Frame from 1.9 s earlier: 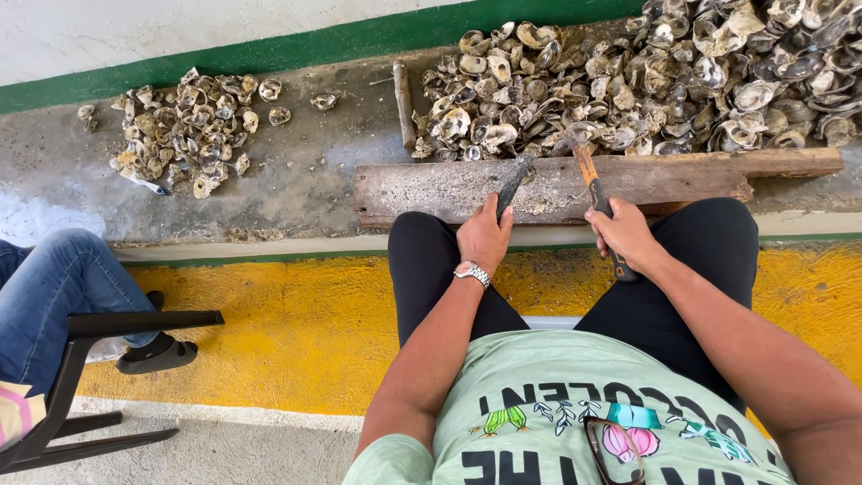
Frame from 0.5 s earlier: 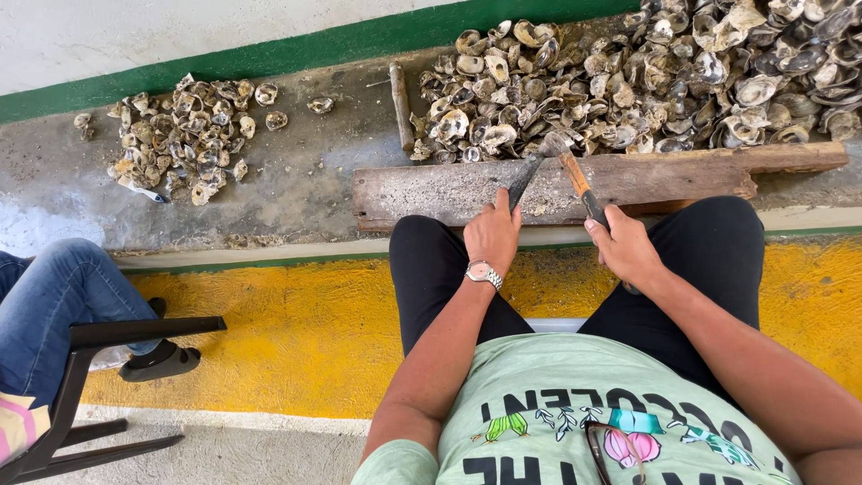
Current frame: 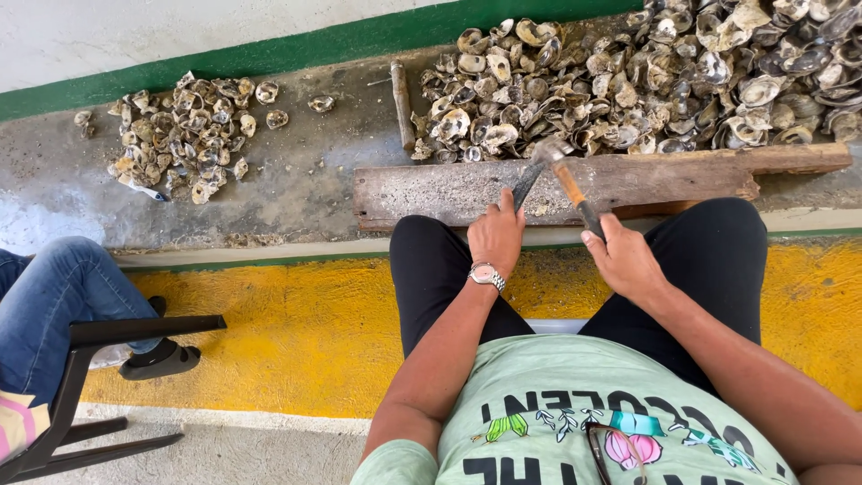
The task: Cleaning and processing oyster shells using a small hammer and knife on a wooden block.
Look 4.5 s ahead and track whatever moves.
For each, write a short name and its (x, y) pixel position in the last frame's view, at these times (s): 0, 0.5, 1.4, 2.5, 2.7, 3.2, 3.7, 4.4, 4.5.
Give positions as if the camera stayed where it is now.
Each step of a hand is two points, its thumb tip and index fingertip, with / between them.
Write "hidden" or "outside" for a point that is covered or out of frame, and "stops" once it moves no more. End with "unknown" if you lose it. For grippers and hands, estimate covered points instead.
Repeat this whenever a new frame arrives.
hammer with orange and black handle: (582, 206) (590, 204) (589, 204) (582, 208) (577, 209) (581, 206) (605, 179) (648, 151) (648, 151)
left hand: (523, 209)/(504, 192) (522, 210)/(503, 193) (522, 209)/(501, 191) (521, 209)/(503, 197) (521, 209)/(503, 197) (520, 210)/(501, 193) (518, 206)/(500, 197) (528, 210)/(527, 203) (531, 211)/(528, 205)
right hand: (587, 232)/(602, 231) (588, 231)/(599, 230) (588, 230)/(600, 225) (583, 235)/(594, 233) (579, 237)/(593, 237) (585, 231)/(594, 226) (600, 208)/(609, 211) (596, 167)/(592, 160) (582, 180)/(580, 169)

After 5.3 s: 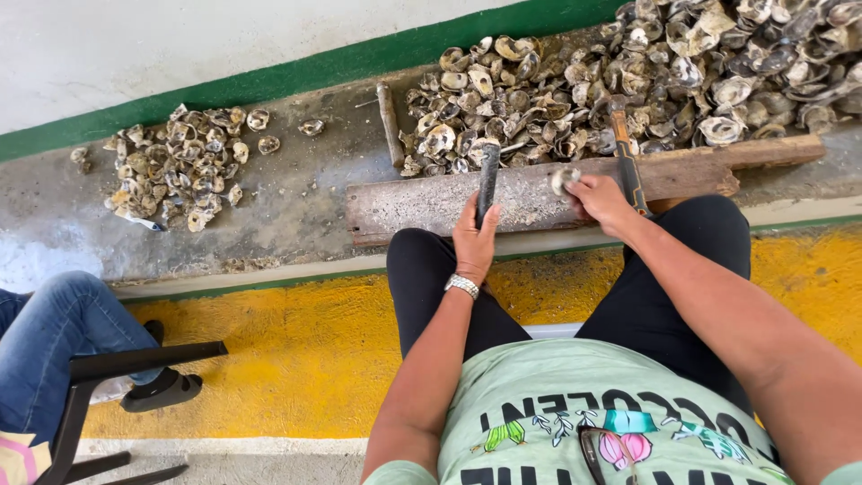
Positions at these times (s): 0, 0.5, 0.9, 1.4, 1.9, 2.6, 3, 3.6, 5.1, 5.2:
hammer with orange and black handle: (626, 158) (626, 158) (626, 158) (626, 158) (626, 158) (626, 158) (626, 158) (626, 158) (584, 193) (583, 194)
dark knife-like tool: (488, 183) (502, 189) (499, 192) (506, 198) (545, 211) (549, 212) (489, 182) (476, 182) (491, 182) (490, 187)
small round oyster shell: (564, 181) (563, 177) (588, 189) (294, 39) hidden hidden hidden hidden hidden hidden
pale oval oyster shell: (485, 147) (485, 147) (485, 147) (485, 147) (485, 147) (485, 147) (485, 147) (517, 162) (522, 181) (522, 181)
left hand: (500, 207)/(491, 194) (509, 211)/(498, 200) (507, 212)/(496, 205) (514, 216)/(503, 211) (540, 233)/(531, 215) (542, 234)/(535, 210) (501, 203)/(490, 197) (489, 199)/(474, 191) (496, 202)/(483, 193) (495, 207)/(479, 196)
right hand: (568, 183)/(565, 195) (565, 182)/(560, 190) (596, 186)/(599, 182) (437, 95)/(432, 82) (560, 197)/(570, 184) (570, 188)/(563, 196) (535, 160)/(528, 157) (536, 175)/(528, 169) (585, 218)/(580, 221) (583, 219)/(579, 222)

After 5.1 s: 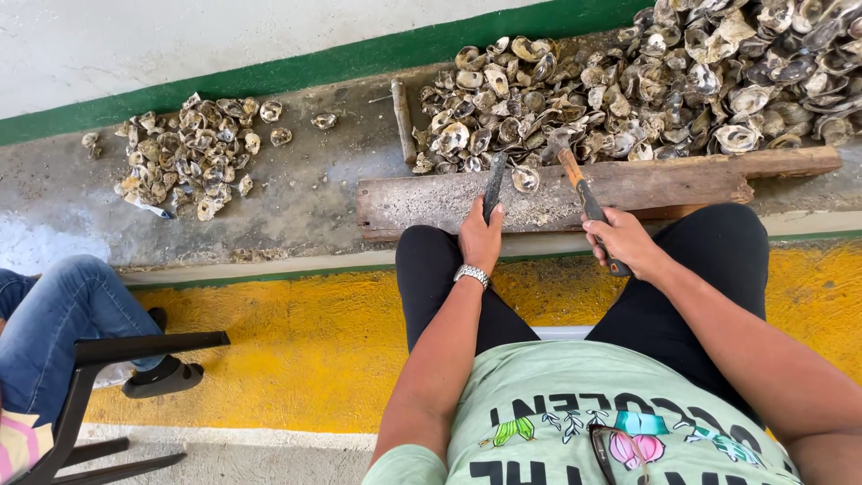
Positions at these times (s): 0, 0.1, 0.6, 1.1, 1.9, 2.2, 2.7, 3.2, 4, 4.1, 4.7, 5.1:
hammer with orange and black handle: (587, 197) (586, 198) (584, 198) (587, 197) (566, 201) (562, 212) (554, 206) (556, 211) (560, 222) stops
right hand: (587, 222)/(583, 225) (586, 223)/(582, 226) (582, 224)/(581, 229) (584, 223)/(586, 229) (582, 233)/(579, 237) (576, 240)/(575, 249) (574, 243)/(572, 239) (574, 248)/(571, 242) (577, 257)/(572, 240) stops

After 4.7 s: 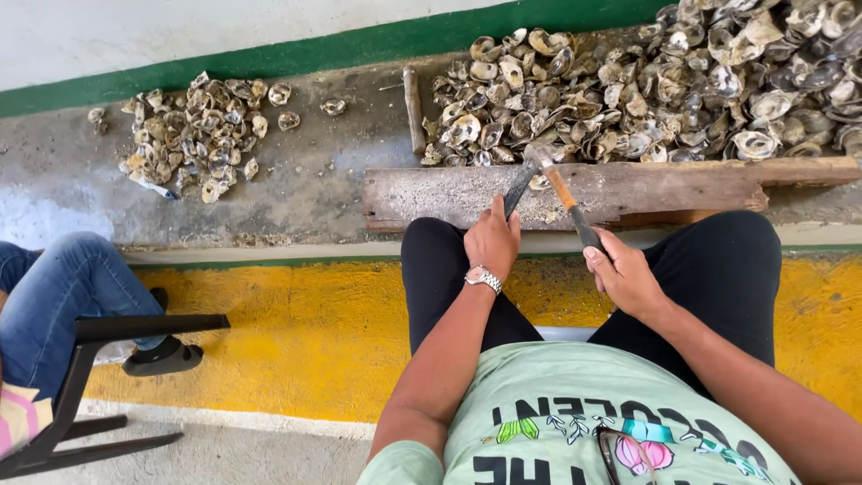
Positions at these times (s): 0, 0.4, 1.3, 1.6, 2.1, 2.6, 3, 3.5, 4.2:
hammer with orange and black handle: (579, 221) (577, 226) (576, 222) (577, 224) (590, 197) (649, 147) stops
dark knife-like tool: (517, 190) (520, 191) (516, 190) (518, 191) (518, 188) (516, 192) (536, 201) (546, 202) (519, 189)
pale oval oyster shell: (540, 181) (540, 181) (540, 181) (540, 181) (540, 181) (552, 173) (572, 191) (586, 187) (587, 181)
left hand: (515, 215)/(498, 195) (516, 215)/(499, 196) (514, 214)/(497, 193) (516, 215)/(500, 198) (514, 213)/(497, 195) (517, 213)/(503, 202) (532, 222)/(521, 207) (539, 222)/(528, 205) (522, 209)/(512, 200)
right hand: (587, 254)/(583, 236) (586, 256)/(584, 236) (586, 256)/(581, 237) (586, 256)/(581, 239) (597, 234)/(598, 224) (651, 170)/(672, 159) (616, 173)/(625, 166) (594, 189)/(600, 172) (593, 184)/(596, 169)

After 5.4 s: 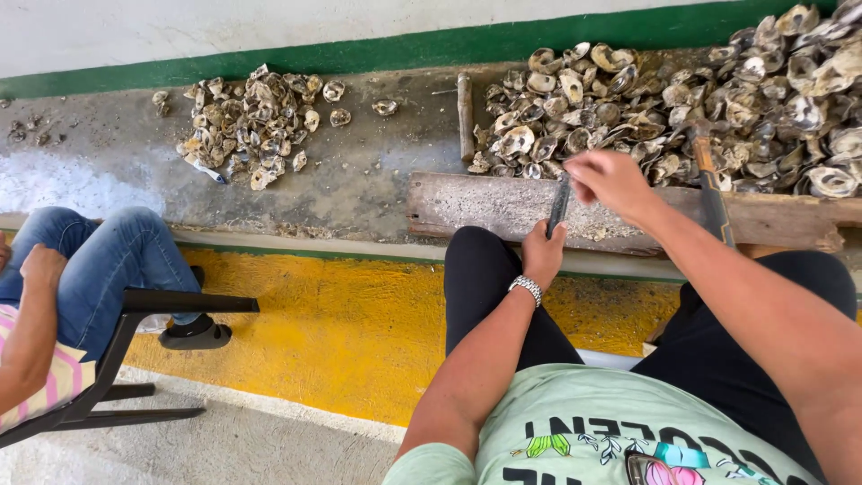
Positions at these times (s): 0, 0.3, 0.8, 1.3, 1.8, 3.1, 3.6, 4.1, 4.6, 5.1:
hammer with orange and black handle: (710, 189) (710, 189) (710, 189) (710, 189) (710, 189) (710, 189) (710, 189) (711, 195) (712, 187) (714, 242)
dark gray oyster shell: hidden hidden hidden hidden hidden (642, 142) (606, 201) (599, 203) stops
right hand: (571, 170)/(565, 174) (709, 186)/(701, 186) (687, 186)/(682, 185) (639, 150)/(637, 131) (643, 157)/(635, 144) (638, 156)/(639, 145) (620, 206)/(611, 198) (682, 227)/(698, 205) (687, 210)/(712, 210) (678, 268)/(678, 257)

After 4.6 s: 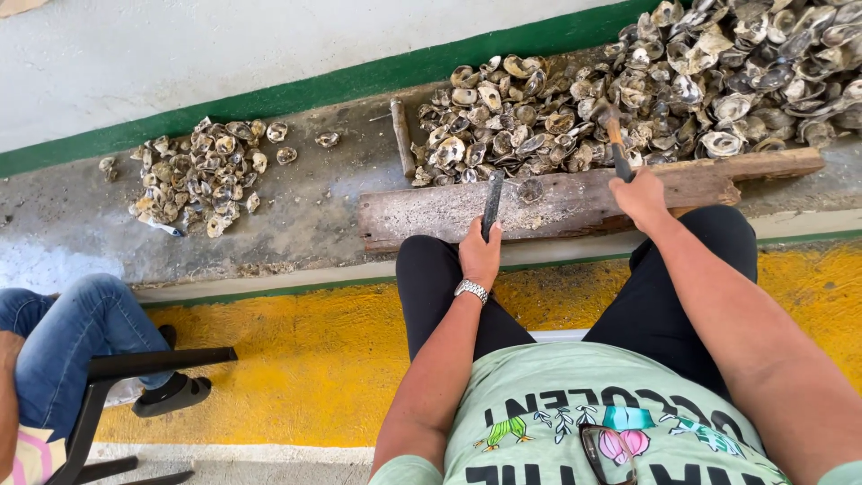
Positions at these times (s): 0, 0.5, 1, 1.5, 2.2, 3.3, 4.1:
hammer with orange and black handle: (621, 160) (617, 206) (595, 244) (575, 243) (583, 228) (570, 233) (564, 234)
dark knife-like tool: (492, 205) (495, 204) (491, 203) (495, 207) (511, 206) stops
right hand: (613, 186)/(635, 183) (608, 238)/(607, 229) (592, 272)/(590, 272) (573, 269)/(573, 271) (582, 251)/(586, 263) (582, 261)/(577, 265) (578, 260)/(579, 268)

